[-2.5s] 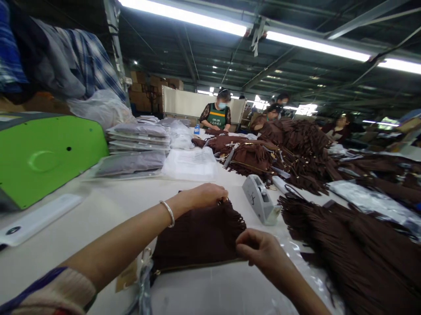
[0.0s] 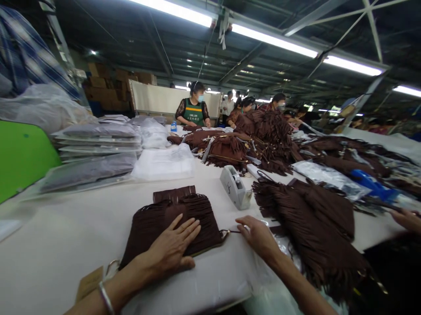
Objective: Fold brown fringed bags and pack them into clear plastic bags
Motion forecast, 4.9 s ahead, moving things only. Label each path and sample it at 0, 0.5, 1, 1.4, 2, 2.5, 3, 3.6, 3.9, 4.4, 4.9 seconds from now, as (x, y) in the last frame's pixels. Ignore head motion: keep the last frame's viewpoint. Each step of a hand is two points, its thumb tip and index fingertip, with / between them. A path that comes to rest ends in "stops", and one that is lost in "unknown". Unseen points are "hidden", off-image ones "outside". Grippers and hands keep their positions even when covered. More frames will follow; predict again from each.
brown fringed bag: (172, 229) (174, 222) (169, 226) (174, 232) (176, 231) (177, 229) (176, 220) (176, 232) stops
left hand: (195, 262)/(203, 227) (189, 246)/(205, 236) (177, 265)/(192, 247) (138, 272)/(138, 233) (163, 263)/(157, 226) (155, 193)/(151, 187) (158, 195)/(157, 194) (147, 225)/(144, 232) (144, 237)/(148, 238) (136, 209)/(143, 204) (162, 240)/(166, 208)
right hand: (240, 225)/(236, 223) (241, 225)/(235, 224) (196, 235)/(187, 237) (220, 222)/(218, 205) (185, 267)/(185, 231) (192, 187)/(191, 181) (186, 188)/(190, 188) (201, 213)/(198, 214) (205, 221)/(199, 220) (203, 218)/(197, 218) (179, 263)/(171, 225)

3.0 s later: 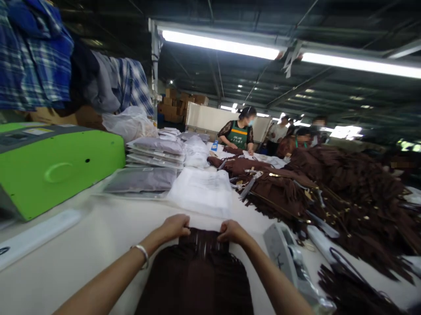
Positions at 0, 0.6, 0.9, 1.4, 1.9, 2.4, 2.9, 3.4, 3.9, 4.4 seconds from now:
brown fringed bag: (197, 278) outside outside outside outside outside outside outside outside outside
left hand: (186, 232)/(185, 229) (166, 288)/(160, 296) (158, 312)/(162, 312) (161, 257)/(169, 249) outside/(192, 270) (111, 306)/(126, 293) outside outside (163, 272)/(167, 266) (185, 277)/(189, 269)
right hand: (217, 232)/(222, 235) (237, 306)/(232, 302) outside outside outside/(193, 309) outside/(212, 297) outside outside outside outside

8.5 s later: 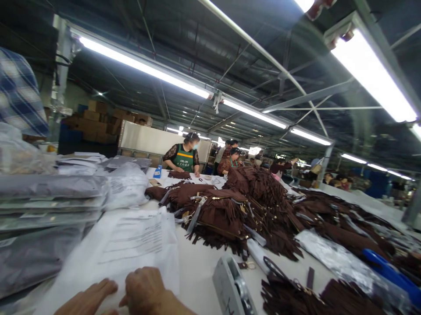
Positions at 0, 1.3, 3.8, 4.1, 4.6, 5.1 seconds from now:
clear plastic bag: (125, 254) (111, 293) outside outside outside outside
right hand: (116, 307)/(128, 293) (184, 278)/(179, 278) outside outside unknown

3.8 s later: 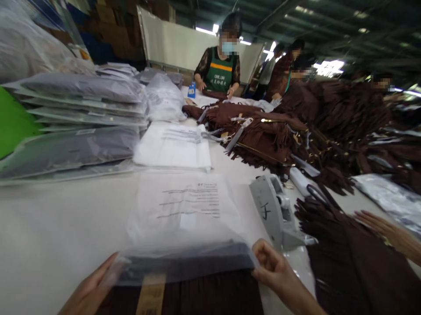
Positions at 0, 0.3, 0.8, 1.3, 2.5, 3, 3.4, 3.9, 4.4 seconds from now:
brown fringed bag: (184, 287) (182, 302) (178, 280) (175, 262) (160, 241) (159, 249) (159, 258) (159, 271) (163, 242)
clear plastic bag: (185, 223) (186, 232) (179, 242) (173, 251) (157, 236) (151, 251) (163, 268) (155, 311) (158, 268)
left hand: (121, 260)/(133, 256) (118, 273)/(129, 265) unknown
right hand: (250, 272)/(257, 266) (249, 271)/(262, 280) unknown

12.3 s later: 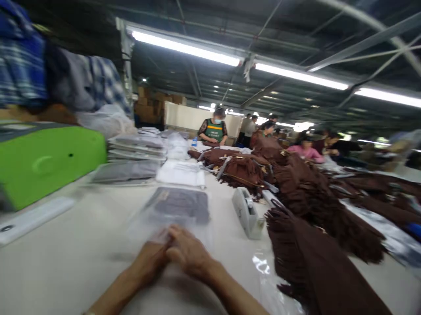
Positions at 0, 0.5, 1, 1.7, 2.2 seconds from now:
clear plastic bag: (174, 223) (167, 226) (166, 224) (169, 224) (164, 227)
right hand: (168, 254)/(168, 230) (164, 220)/(159, 215) (154, 251)/(148, 236) (155, 252)/(147, 242) (158, 255)/(150, 245)

